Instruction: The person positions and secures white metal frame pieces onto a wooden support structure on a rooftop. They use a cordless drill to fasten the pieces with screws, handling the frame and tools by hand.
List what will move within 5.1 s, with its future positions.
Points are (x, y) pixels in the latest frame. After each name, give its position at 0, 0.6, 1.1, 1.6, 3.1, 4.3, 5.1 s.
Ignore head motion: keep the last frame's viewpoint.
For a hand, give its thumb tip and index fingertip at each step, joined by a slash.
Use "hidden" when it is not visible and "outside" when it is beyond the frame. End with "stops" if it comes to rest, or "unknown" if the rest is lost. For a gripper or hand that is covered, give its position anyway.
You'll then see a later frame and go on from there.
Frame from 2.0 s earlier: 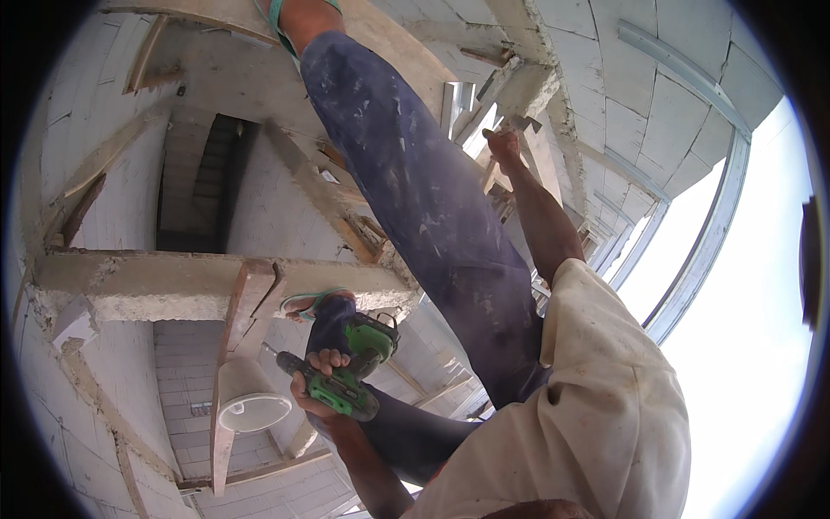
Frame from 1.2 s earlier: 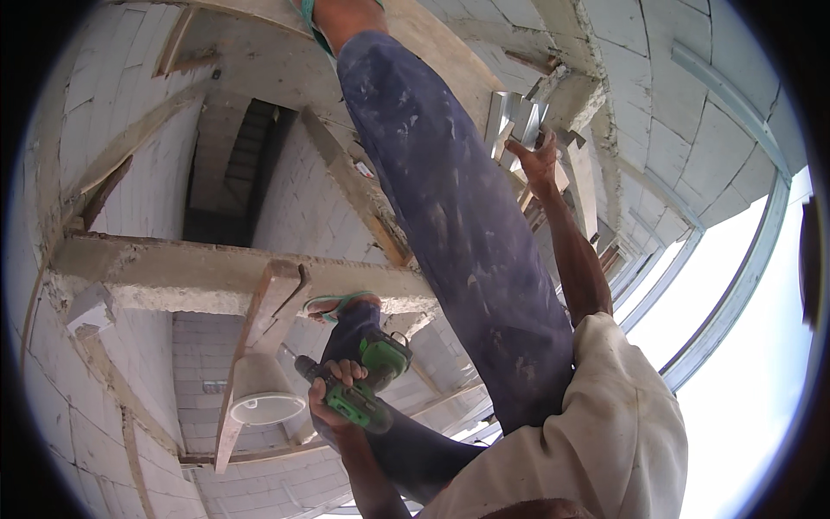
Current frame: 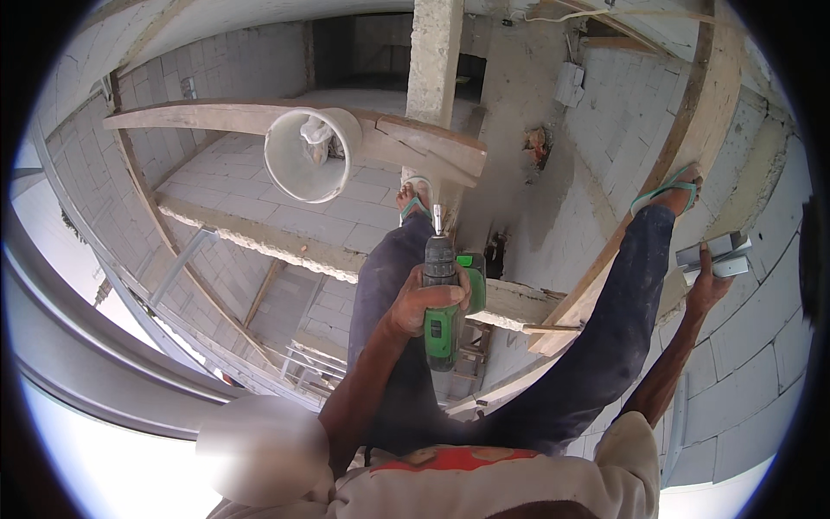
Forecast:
green cordless drill: (445, 298) (359, 412) (277, 502) (292, 514) (283, 429) (295, 415) (294, 419)
bundle of short metal channel pieces: (716, 257) hidden hidden (92, 89) (98, 93) (135, 188) (174, 258)
left hand: (454, 295)/(465, 287) (374, 438)/(385, 412) (259, 518)/(267, 505) outside/(272, 505) (263, 421)/(273, 415) (271, 406)/(281, 400) (278, 410)/(284, 408)

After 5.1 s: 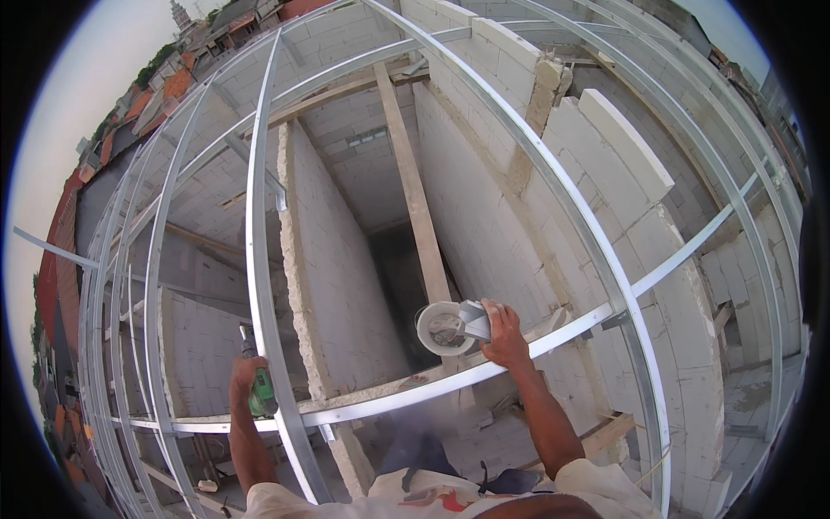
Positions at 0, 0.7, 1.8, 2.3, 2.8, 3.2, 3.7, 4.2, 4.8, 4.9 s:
green cordless drill: (258, 379) (244, 357) (246, 365) (248, 366) (244, 365) (243, 371) (245, 360) (234, 365) (424, 162) (456, 142)
bundle of short metal channel pieces: (475, 320) (481, 321) (495, 331) (519, 318) (514, 316) (530, 279) (590, 168) (568, 171) (565, 173) (561, 171)
left hand: (261, 362)/(261, 365) (262, 346)/(253, 350) (271, 356)/(263, 356) (272, 355)/(263, 357) (267, 356)/(259, 357) (265, 365)/(259, 360) (261, 369)/(248, 351) (253, 354)/(245, 352) (452, 171)/(443, 161) (486, 150)/(477, 139)
right hand: (483, 340)/(486, 299) (488, 340)/(485, 300) (504, 350)/(499, 308) (526, 336)/(521, 294) (518, 338)/(522, 295) (532, 300)/(545, 256) (582, 185)/(601, 158) (560, 184)/(578, 163) (569, 191)/(578, 161) (567, 191)/(575, 160)

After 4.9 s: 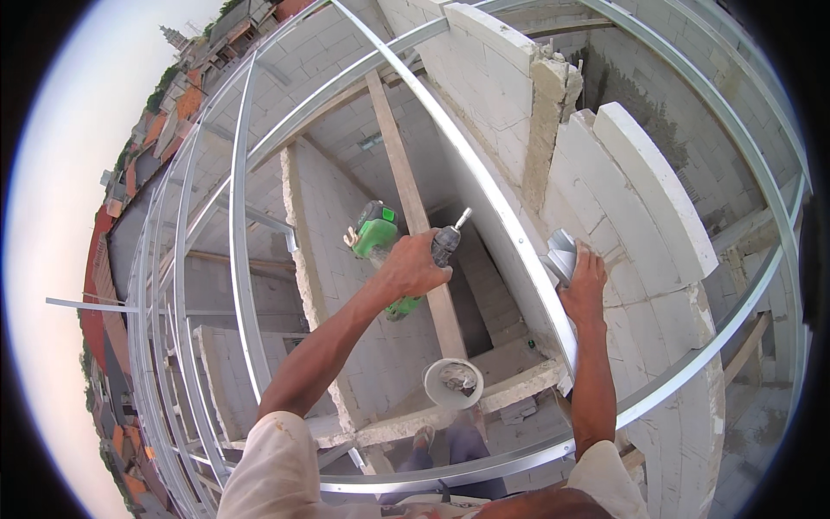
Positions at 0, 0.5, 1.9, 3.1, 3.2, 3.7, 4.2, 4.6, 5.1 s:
green cordless drill: (405, 262) (469, 215) (464, 237) (474, 215) (477, 215) (476, 231) (278, 343) (270, 395) (267, 410)
bundle of short metal channel pieces: (560, 256) (562, 257) (561, 255) (595, 244) (600, 241) (584, 236) (584, 237) (599, 260) (633, 324)
left hand: (443, 271)/(437, 243) (516, 231)/(495, 206) (511, 226)/(492, 195) (522, 235)/(510, 204) (527, 235)/(516, 206) (509, 226)/(501, 204) (282, 323)/(283, 332) (271, 378)/(272, 383) (264, 395)/(265, 398)
right hand: (567, 281)/(580, 240) (565, 285)/(579, 240) (561, 280)/(576, 238) (584, 266)/(611, 233) (585, 262)/(617, 234) (574, 255)/(601, 227) (577, 256)/(602, 227) (590, 282)/(622, 254) (610, 336)/(653, 323)

